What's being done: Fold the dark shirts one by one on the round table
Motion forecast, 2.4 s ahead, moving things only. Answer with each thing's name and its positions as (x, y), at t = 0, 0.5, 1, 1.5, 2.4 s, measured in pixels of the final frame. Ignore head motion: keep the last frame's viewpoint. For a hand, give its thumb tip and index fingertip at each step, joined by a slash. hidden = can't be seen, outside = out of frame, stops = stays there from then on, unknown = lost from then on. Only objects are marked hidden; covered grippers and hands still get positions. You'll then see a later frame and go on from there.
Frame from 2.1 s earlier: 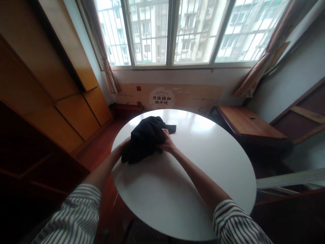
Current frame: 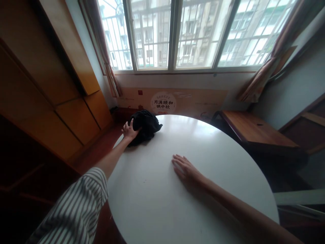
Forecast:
pile of dark shirts: (144, 127) (148, 135) stops
left hand: (141, 127)/(133, 119) (164, 140)/(164, 140) (172, 172)/(173, 151) unknown
right hand: (175, 168)/(170, 161) (178, 164)/(178, 167) (182, 174)/(183, 151) unknown

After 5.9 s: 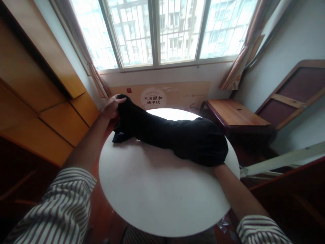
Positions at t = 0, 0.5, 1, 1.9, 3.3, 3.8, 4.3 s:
black polo shirt: (173, 136) (172, 138) (172, 141) (158, 132) (163, 146) stops
left hand: (127, 98)/(125, 96) (170, 153)/(169, 154) (180, 156)/(182, 153) (107, 107)/(108, 97) (153, 148)/(149, 148) (154, 148)/(152, 144) (151, 148)/(149, 142)

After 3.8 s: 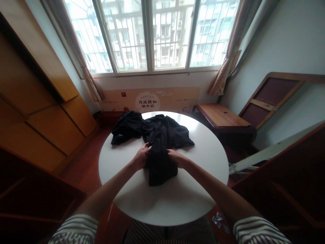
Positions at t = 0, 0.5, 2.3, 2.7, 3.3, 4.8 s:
black polo shirt: (161, 146) (161, 146) (163, 170) (165, 169) (165, 175) (167, 156)
left hand: (153, 147)/(151, 144) (151, 147)/(148, 142) (119, 164)/(116, 162) unknown

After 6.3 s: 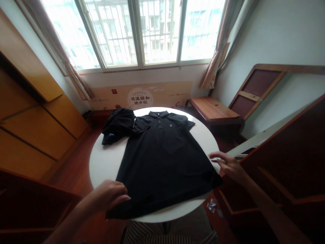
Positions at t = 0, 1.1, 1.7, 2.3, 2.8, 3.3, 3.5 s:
left hand: (129, 196)/(125, 197) (164, 146)/(165, 142) (164, 201)/(163, 182) (147, 213)/(142, 216) (141, 135)/(145, 129) (129, 121)/(126, 120) (131, 121)/(126, 120)
right hand: (214, 159)/(209, 157) (197, 121)/(200, 121) (203, 187)/(200, 179) (214, 196)/(214, 195) (160, 143)/(158, 139) unknown

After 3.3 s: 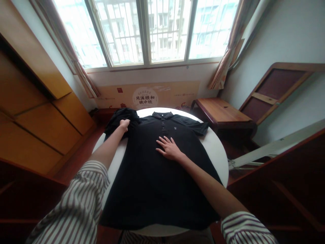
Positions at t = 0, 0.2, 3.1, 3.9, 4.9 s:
left hand: (132, 121)/(128, 120) (133, 121)/(129, 120) (124, 115)/(128, 113) (143, 130)/(141, 126) (136, 230)/(147, 198)

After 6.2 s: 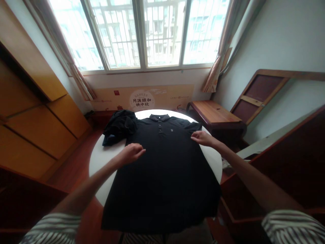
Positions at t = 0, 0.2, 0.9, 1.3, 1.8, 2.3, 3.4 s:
black polo shirt: (162, 166) (162, 166) (165, 156) (165, 152) (164, 156) (165, 158) (164, 155)
left hand: (145, 151)/(141, 155) (149, 125)/(149, 128) (149, 117)/(150, 116) (151, 117)/(151, 115) (147, 122)/(148, 121) (158, 177)/(163, 163) (129, 188)/(136, 184)
right hand: (190, 139)/(191, 140) (182, 123)/(183, 124) (170, 116)/(170, 116) (169, 116)/(169, 113) (191, 120)/(194, 118) (195, 122)/(195, 126) (176, 192)/(167, 187)

